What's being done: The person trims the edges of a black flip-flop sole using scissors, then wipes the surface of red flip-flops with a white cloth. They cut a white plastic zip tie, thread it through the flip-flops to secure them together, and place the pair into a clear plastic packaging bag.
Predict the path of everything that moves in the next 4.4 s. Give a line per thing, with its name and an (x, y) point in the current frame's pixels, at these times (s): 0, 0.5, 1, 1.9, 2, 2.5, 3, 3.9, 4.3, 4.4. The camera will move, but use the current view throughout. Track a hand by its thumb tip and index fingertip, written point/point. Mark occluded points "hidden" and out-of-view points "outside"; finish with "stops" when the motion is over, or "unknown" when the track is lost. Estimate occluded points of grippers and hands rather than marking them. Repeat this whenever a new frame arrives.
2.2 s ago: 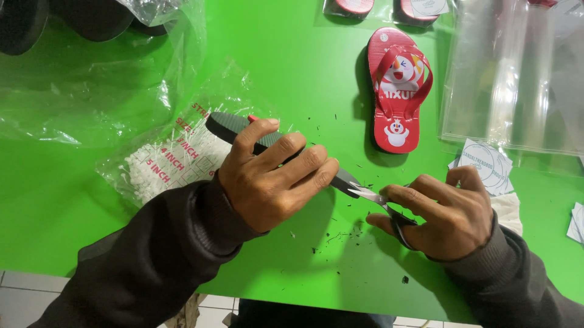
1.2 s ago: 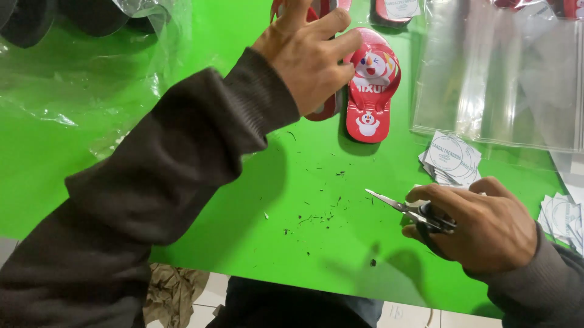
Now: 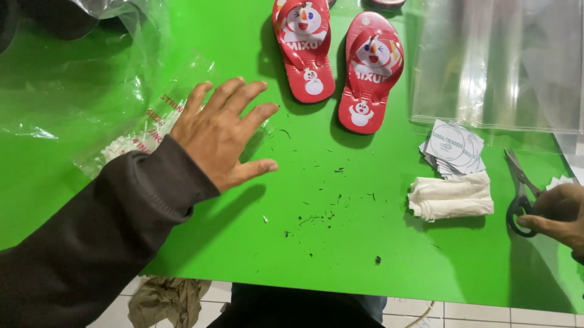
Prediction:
red cartoon flip-flop: (305, 41) (305, 41) (305, 41) (305, 41) (305, 41) (306, 31) (268, 26) (285, 71) stops
red cartoon flip-flop: (370, 73) (370, 73) (370, 73) (370, 73) (370, 73) (370, 73) (332, 23) (343, 81) stops
black-handled scissors: (524, 190) (497, 180) stops
white cloth: (451, 197) (451, 197) (395, 119) (322, 176) (316, 176) (371, 165) (395, 83) (391, 186) (306, 162) (273, 181)
clear bag of white loop pins: (155, 132) (144, 145) (118, 138) (120, 144) stops
left hand: (274, 164)/(268, 108) (198, 176)/(201, 132) (164, 143)/(171, 118) (245, 136)/(223, 82) (286, 98)/(268, 48) (374, 48)/outside outside (338, 54)/(314, 54) (335, 55)/(318, 58) (321, 55)/(324, 35)
right hand: (522, 223)/(535, 214) (464, 241)/(455, 187) (429, 140)/(424, 113) (362, 180)/(347, 167) (355, 178)/(341, 164) (394, 174)/(379, 157) (410, 91)/(406, 75) (409, 195)/(389, 186) (331, 167)/(313, 157) (301, 185)/(281, 175)

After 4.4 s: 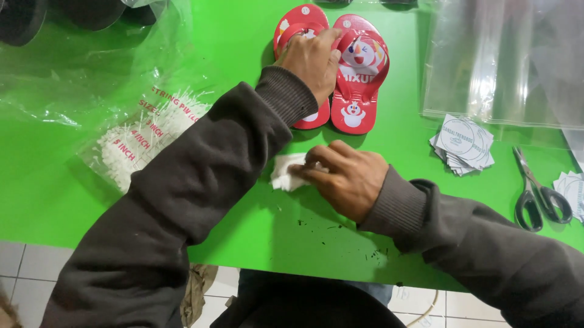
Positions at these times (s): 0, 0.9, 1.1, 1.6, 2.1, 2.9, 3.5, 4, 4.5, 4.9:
red cartoon flip-flop: (359, 75) (358, 73) (358, 73) (358, 73) (358, 73) (358, 73) (358, 73) (358, 73) (354, 85) (355, 96)
white cloth: (294, 171) (408, 246) (436, 302) (397, 168) (348, 159) (350, 180) (410, 96) (374, 203) (392, 222) (418, 50)
left hand: (337, 51)/(340, 32) (285, 80)/(296, 61) (296, 74)/(297, 44) (383, 162)/(383, 135) (341, 148)/(339, 140) (336, 137)/(345, 78) (338, 139)/(344, 77) (335, 136)/(336, 70) (338, 154)/(338, 86) (353, 171)/(357, 99)
right hand: (316, 177)/(297, 168) (431, 243)/(414, 243) (451, 289)/(440, 301) (410, 168)/(398, 148) (365, 159)/(359, 149) (367, 158)/(350, 158) (421, 102)/(409, 93) (396, 197)/(380, 205) (409, 210)/(382, 207) (422, 52)/(412, 33)

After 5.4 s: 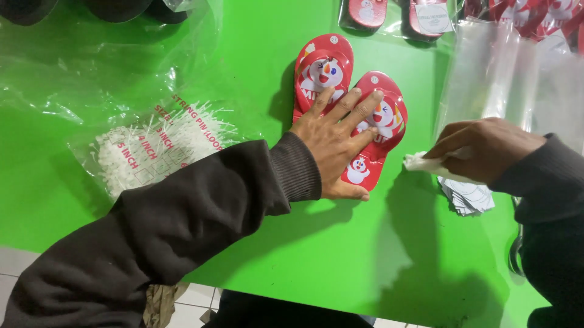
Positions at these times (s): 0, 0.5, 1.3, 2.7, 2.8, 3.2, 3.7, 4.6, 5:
red cartoon flip-flop: (321, 94) (323, 98) (326, 106) stops
white cloth: (436, 166) (386, 31) (335, 71) (292, 202) (297, 213) (373, 158) (407, 229) (411, 227) (411, 227)
clear bag of white loop pins: (164, 146) (164, 146) (164, 146) (164, 146) (164, 146) (164, 146) (164, 146) (179, 145) (185, 143)
left hand: (368, 199)/(371, 130) (337, 134)/(322, 56) (335, 133)/(318, 29) (312, 107)/(310, 62) (311, 107)/(310, 60) (319, 105)/(315, 53) (328, 117)/(321, 54) (222, 196)/(186, 116) (226, 199)/(183, 115)
right hand: (441, 159)/(425, 155) (398, 23)/(391, 6) (339, 70)/(333, 61) (310, 191)/(295, 197) (315, 211)/(297, 212) (379, 181)/(372, 158) (414, 235)/(397, 221) (381, 184)/(373, 166) (244, 110)/(248, 96)

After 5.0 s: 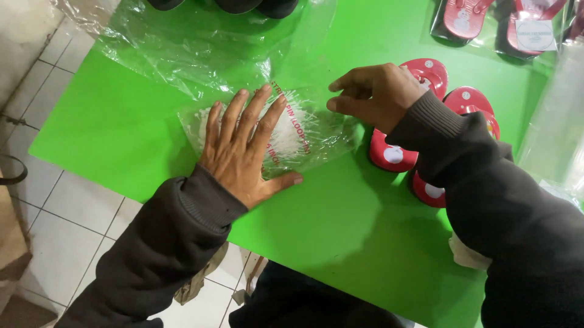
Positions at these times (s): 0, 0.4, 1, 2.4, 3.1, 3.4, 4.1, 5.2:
thin white plastic loop pin: hidden hidden hidden (484, 159) (482, 148) (473, 145) (492, 159) (489, 193)
left hand: (302, 183)/(279, 101) (303, 179)/(277, 98) (303, 174)/(275, 96) (448, 158)/(428, 152) (444, 118)/(420, 115) (406, 110)/(410, 109) (450, 160)/(446, 146) (469, 193)/(464, 190)
right hand: (332, 104)/(335, 92) (351, 84)/(318, 100) (305, 105)/(310, 104) (530, 178)/(518, 184) (502, 160)/(505, 163) (493, 139)/(500, 157) (514, 167)/(523, 188) (488, 222)/(521, 200)

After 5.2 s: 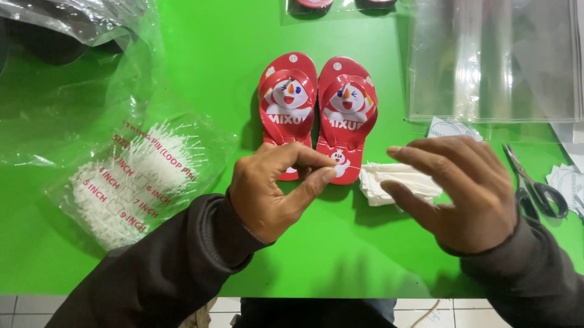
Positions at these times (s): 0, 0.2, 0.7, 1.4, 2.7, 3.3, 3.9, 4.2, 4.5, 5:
black-handled scissors: (528, 182) (528, 182) (532, 189) (357, 202) (348, 187) (348, 194) stops
thin white plastic loop pin: (351, 167) (341, 154) (348, 152) (333, 142) (309, 139) (318, 129) (331, 135) (299, 137) (285, 135) (295, 125)
left hand: (333, 173)/(331, 170) (318, 175)/(311, 172) (314, 167)/(311, 157) (316, 175)/(313, 167) (317, 177)/(323, 172) (323, 183)/(327, 178) (323, 186)/(327, 182) (326, 187)/(330, 179) stops
right hand: (382, 185)/(396, 156) (519, 186)/(523, 172) (537, 221)/(543, 187) (383, 232)/(391, 193) (379, 207)/(387, 181) (375, 216)/(382, 186) (377, 214)/(385, 188) (374, 218)/(384, 187) (372, 216)/(382, 189) (369, 221)/(381, 190)

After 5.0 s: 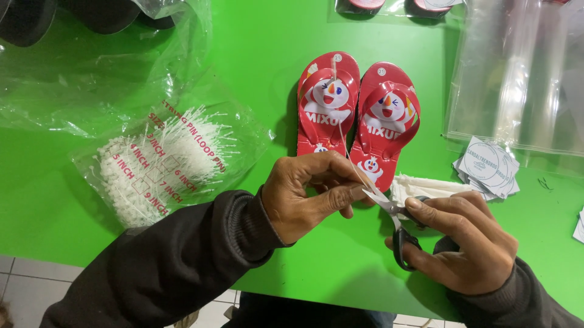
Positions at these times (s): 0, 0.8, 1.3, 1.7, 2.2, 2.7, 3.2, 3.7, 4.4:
black-handled scissors: (397, 213) (395, 219) (397, 220) (420, 206) (440, 165) (435, 167) (482, 154) (477, 155) (391, 198)
thin white plastic loop pin: (341, 129) (387, 152) (387, 149) (375, 148) (384, 186) (385, 193) (427, 179) (424, 180) (374, 120)
left hand: (365, 194)/(366, 186) (361, 202)/(363, 203) (361, 199)/(362, 201) (361, 200)/(360, 200) (341, 198)/(348, 200) (337, 189)/(343, 189) (372, 208)/(373, 194) (370, 204)/(373, 198) (353, 179)/(350, 171)
right hand: (395, 236)/(414, 206) (406, 241)/(417, 211) (406, 239)/(416, 212) (410, 225)/(436, 192) (406, 200)/(426, 158) (394, 203)/(428, 167) (421, 188)/(458, 151) (416, 187)/(455, 153) (384, 215)/(400, 189)

